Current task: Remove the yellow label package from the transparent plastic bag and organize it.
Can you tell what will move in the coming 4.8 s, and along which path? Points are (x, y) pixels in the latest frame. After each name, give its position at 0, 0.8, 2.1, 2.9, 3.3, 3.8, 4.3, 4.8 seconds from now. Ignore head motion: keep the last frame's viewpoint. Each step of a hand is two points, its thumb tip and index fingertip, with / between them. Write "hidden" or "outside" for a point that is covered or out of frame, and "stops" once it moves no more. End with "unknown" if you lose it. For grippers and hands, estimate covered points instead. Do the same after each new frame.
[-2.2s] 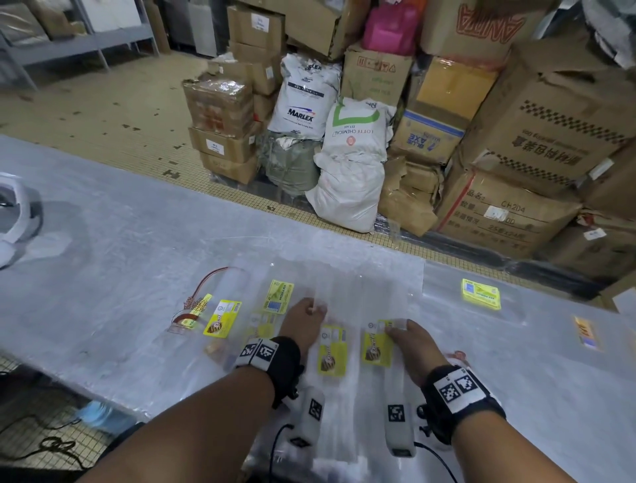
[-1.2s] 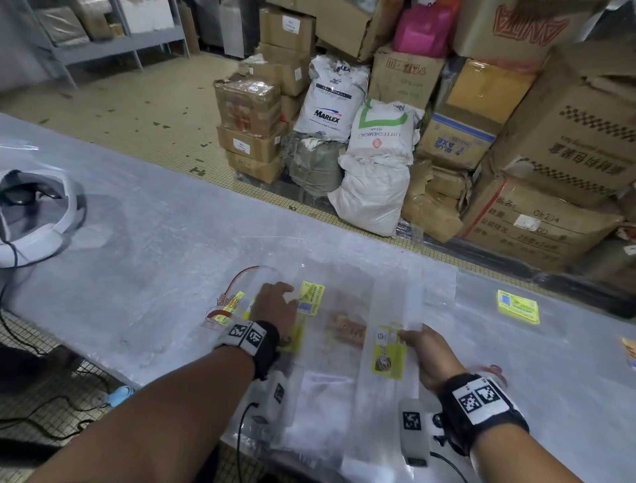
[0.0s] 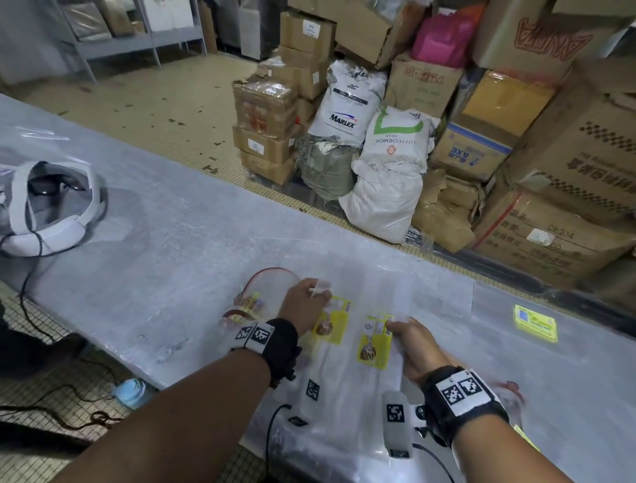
stack of clear bags with yellow labels: (375, 344) (387, 357) (457, 391) (405, 340) (399, 336) (387, 331) (388, 334) (394, 333)
clear bag with yellow label: (331, 321) (386, 359) hidden hidden hidden hidden hidden hidden
left hand: (326, 289)/(328, 287) (386, 323)/(374, 318) (468, 371)/(457, 362) (413, 332)/(404, 325) (401, 326)/(399, 323) (390, 320)/(387, 317) (391, 322)/(387, 317) (398, 321)/(395, 317)
right hand: (384, 330)/(377, 321) (400, 335)/(388, 323) (485, 370)/(476, 361) (527, 430)/(565, 441) (530, 423)/(560, 434) (472, 379)/(484, 397) (467, 382)/(476, 402) (481, 387)/(483, 396)

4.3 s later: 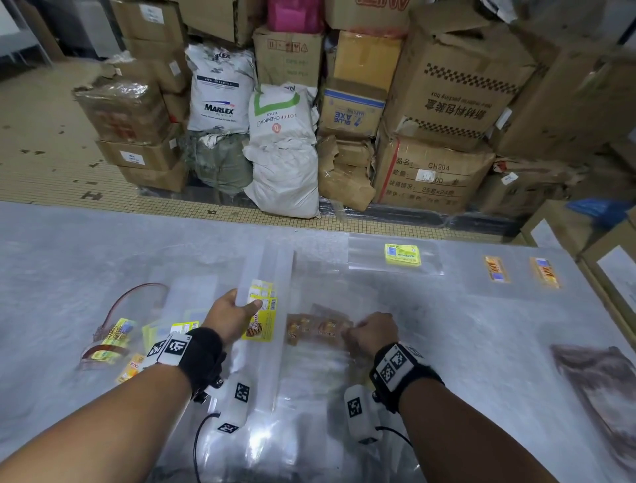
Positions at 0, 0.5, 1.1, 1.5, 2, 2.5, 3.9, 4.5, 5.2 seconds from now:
stack of clear bags with yellow labels: (260, 313) (265, 310) (281, 311) (291, 313) (311, 310) (336, 303) (409, 266) (412, 278) (407, 278)
left hand: (259, 300)/(258, 297) (265, 298)/(263, 295) (281, 298)/(280, 296) (292, 298)/(290, 294) (310, 295)/(314, 293) (325, 296)/(331, 284) (377, 248)/(378, 248) (361, 271)/(355, 245) (352, 272)/(350, 262)
right hand: (343, 329)/(353, 344) (356, 328)/(352, 337) (400, 339)/(430, 344) (400, 351)/(427, 350) (385, 311)/(391, 317) (346, 292)/(353, 289) (462, 268)/(470, 267) (464, 285)/(464, 280) (464, 290)/(466, 286)

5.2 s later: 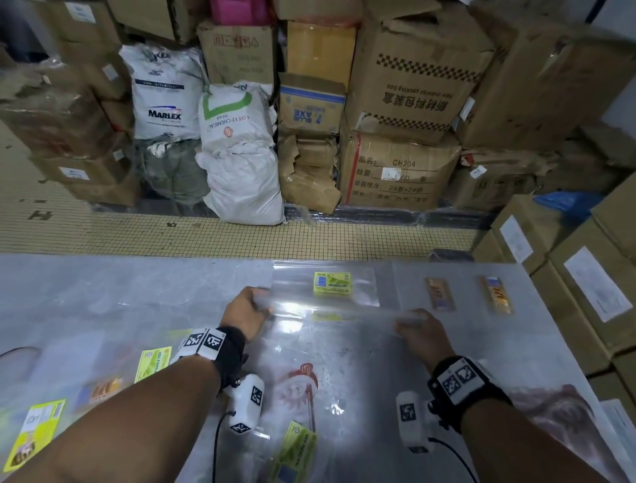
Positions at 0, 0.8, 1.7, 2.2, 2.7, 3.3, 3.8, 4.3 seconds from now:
stack of clear bags with yellow labels: (333, 316) (328, 279) (360, 311) (365, 331) (298, 311) (179, 276) (138, 244) (116, 247)
left hand: (269, 313)/(267, 300) (266, 271)/(257, 261) (295, 282)/(292, 272) (290, 312)/(288, 302) (216, 303)/(206, 289) (100, 260)/(96, 246) (53, 230)/(50, 218) (48, 237)/(47, 228)
right hand: (398, 326)/(402, 319) (387, 288)/(396, 281) (432, 337)/(439, 330) (446, 344)/(439, 337) (383, 307)/(385, 294) (268, 282)/(268, 278) (229, 244)/(227, 243) (191, 244)/(191, 243)

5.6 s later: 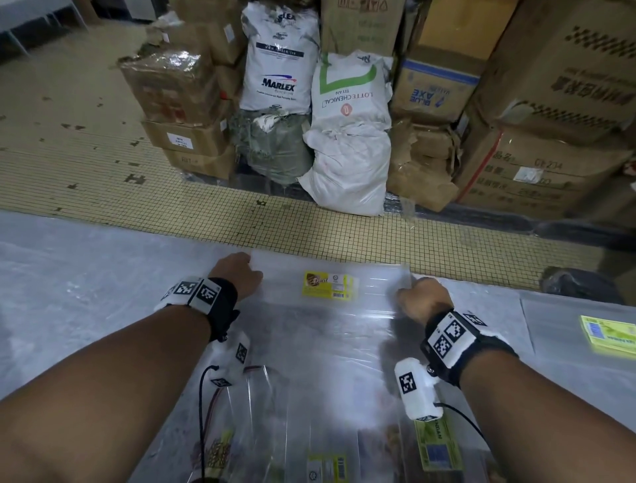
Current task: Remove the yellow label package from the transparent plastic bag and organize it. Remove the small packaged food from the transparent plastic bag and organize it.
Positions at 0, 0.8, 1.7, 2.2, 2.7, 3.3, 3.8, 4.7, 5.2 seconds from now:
clear bag with yellow label: (326, 469) (326, 469) (326, 469) (326, 469) outside outside outside (324, 336) (344, 289)
left hand: (258, 269)/(246, 257) (306, 289)/(299, 283) (305, 482)/(277, 448) outside/(276, 457) outside/(301, 478) (270, 479)/(281, 476) outside (225, 327)/(218, 317) (258, 282)/(256, 281)
right hand: (405, 289)/(407, 296) (408, 300)/(404, 313) (417, 465)/(429, 481) outside outside outside (358, 426)/(386, 392) (421, 317)/(427, 317) (418, 284)/(419, 281)

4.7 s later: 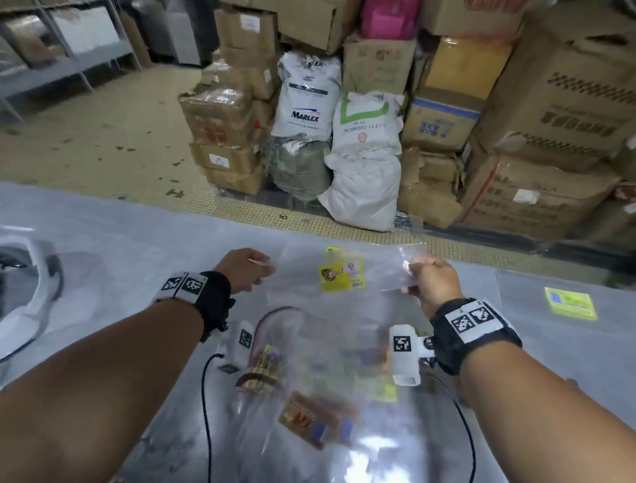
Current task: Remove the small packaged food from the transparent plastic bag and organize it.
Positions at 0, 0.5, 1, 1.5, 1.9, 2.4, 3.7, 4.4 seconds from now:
clear bag with yellow label: (342, 276) (357, 256) (348, 257) stops
left hand: (275, 264)/(269, 260) (293, 247)/(291, 248) (298, 232)/(293, 227) (301, 235)/(292, 231) (303, 242)/(295, 240) (305, 274)/(299, 270) (318, 409)/(286, 369) (298, 407)/(272, 374)
right hand: (410, 265)/(413, 262) (413, 255)/(413, 252) (408, 256)/(408, 262) (393, 257)/(406, 268) (388, 257)/(394, 251) (392, 283)/(401, 277) (447, 363)/(449, 350) (451, 378)/(456, 367)

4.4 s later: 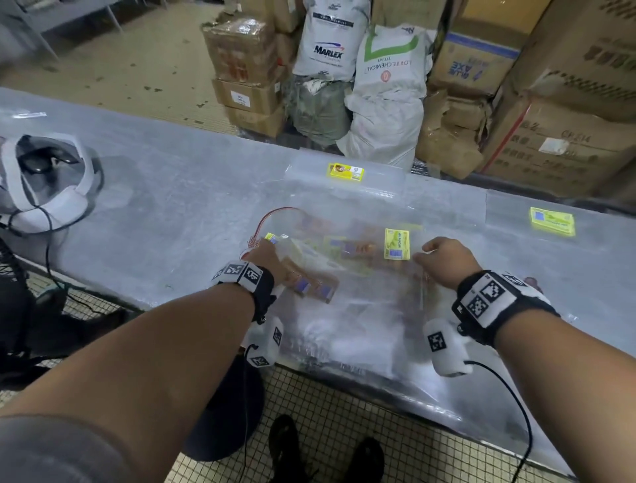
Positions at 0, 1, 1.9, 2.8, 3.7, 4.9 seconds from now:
clear bag with orange label: (318, 286) (364, 266) (389, 307) (388, 300) (405, 305) (390, 298)
clear bag with orange label: (295, 278) (295, 278) (306, 281) (353, 255) (408, 284) (391, 292)
clear bag with orange label: hidden hidden hidden hidden (319, 285) (390, 272)
left hand: (290, 274)/(271, 251) (323, 268)/(329, 236) (284, 262)/(279, 243) (328, 238)/(324, 211) (314, 271)/(282, 252) (366, 244)/(358, 229)
right hand: (415, 253)/(423, 249) (392, 232)/(394, 238) (420, 277)/(412, 268) (426, 261)/(412, 261) (444, 268)/(441, 259) (416, 256)/(412, 259)

